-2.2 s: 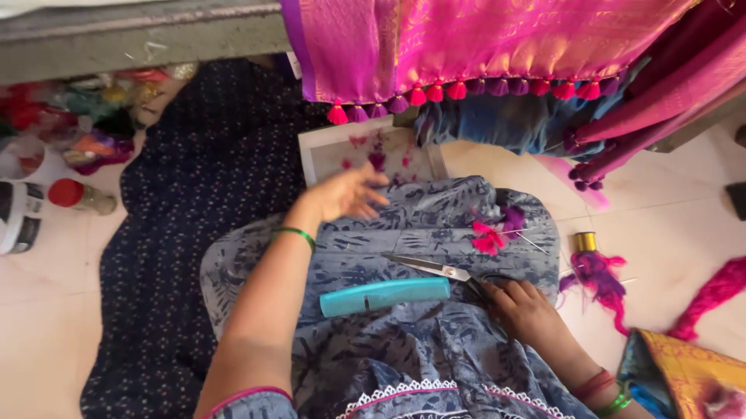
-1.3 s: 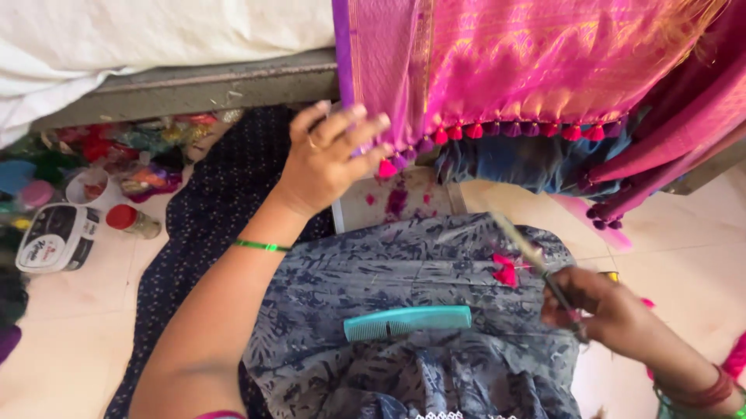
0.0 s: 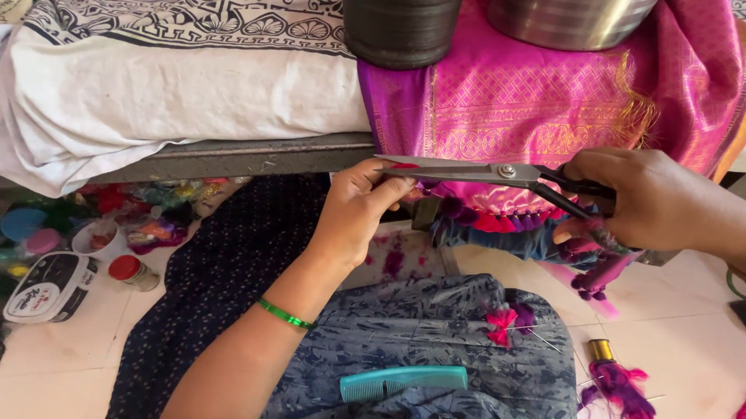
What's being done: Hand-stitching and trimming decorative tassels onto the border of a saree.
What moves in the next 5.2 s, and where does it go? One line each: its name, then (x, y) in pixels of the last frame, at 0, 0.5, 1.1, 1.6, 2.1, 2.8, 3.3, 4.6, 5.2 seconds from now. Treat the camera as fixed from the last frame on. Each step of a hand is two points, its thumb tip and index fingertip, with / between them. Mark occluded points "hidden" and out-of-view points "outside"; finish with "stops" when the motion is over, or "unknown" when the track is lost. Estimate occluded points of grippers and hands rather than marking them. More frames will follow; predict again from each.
large black-handled scissors: (507, 172) (525, 175) (539, 160) (505, 200) (506, 198) (543, 179) (514, 227) (502, 223) (474, 228)
pink and gold saree with tassels: (542, 116) (537, 121) (534, 123) (519, 124) (517, 125) stops
left hand: (406, 181)/(415, 172) (405, 180)/(416, 172) (392, 193)/(402, 172) (392, 187)/(401, 179) (395, 187)/(402, 182) (390, 193)/(393, 169) (392, 198)/(398, 189) stops
right hand: (562, 232)/(571, 182) (572, 243)/(593, 204) (573, 233)/(593, 206) (549, 261)/(565, 227) (538, 258)/(556, 233) (572, 249)/(579, 223) (533, 293)/(554, 250) (517, 284)/(537, 256) (495, 293)/(515, 256)

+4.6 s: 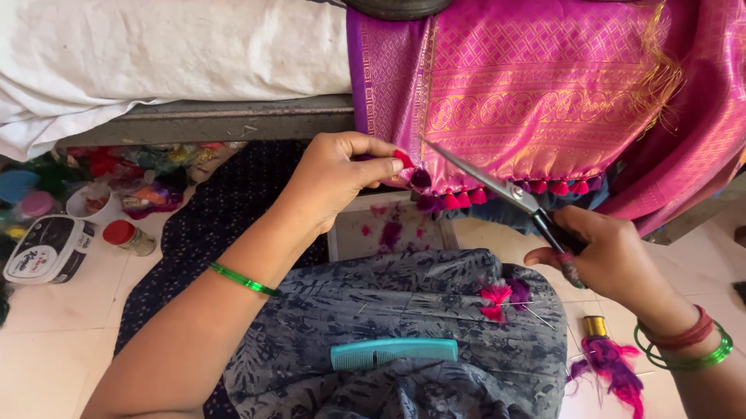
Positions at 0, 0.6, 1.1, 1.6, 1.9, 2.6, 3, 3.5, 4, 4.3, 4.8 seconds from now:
large black-handled scissors: (516, 196) (486, 201) (493, 203) (510, 230) (509, 252) (478, 254) (478, 237) (449, 220) (450, 231) stops
pink and gold saree with tassels: (542, 91) (544, 92) (541, 90) (539, 90) (530, 100) (469, 128) (462, 116) (467, 112) stops
left hand: (397, 167)/(402, 160) (394, 166)/(402, 161) (395, 170)/(400, 165) (401, 182)/(403, 171) (347, 169)/(354, 163) (367, 185)/(368, 184) (361, 192)/(358, 190) (362, 199)/(357, 200) stops
right hand: (529, 261)/(552, 232) (504, 270)/(529, 232) (513, 270)/(534, 238) (532, 291)/(548, 261) (528, 317)/(540, 287) (519, 310)/(520, 293) (524, 292)/(523, 272) (499, 266)/(503, 251) (496, 273)/(514, 249) (499, 270)/(508, 250) (492, 272)/(512, 247)

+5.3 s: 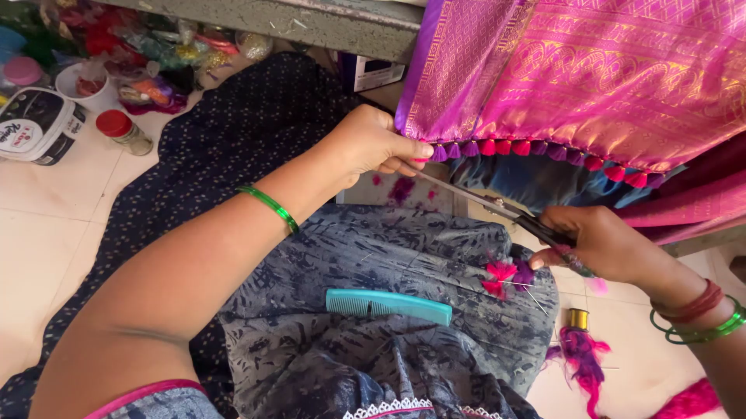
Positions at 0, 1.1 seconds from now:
large black-handled scissors: (497, 207) (464, 352)
pink and gold saree with tassels: (583, 78) (602, 104)
left hand: (428, 151)/(423, 152) (439, 148)/(442, 142)
right hand: (531, 263)/(562, 241) (506, 390)/(504, 374)

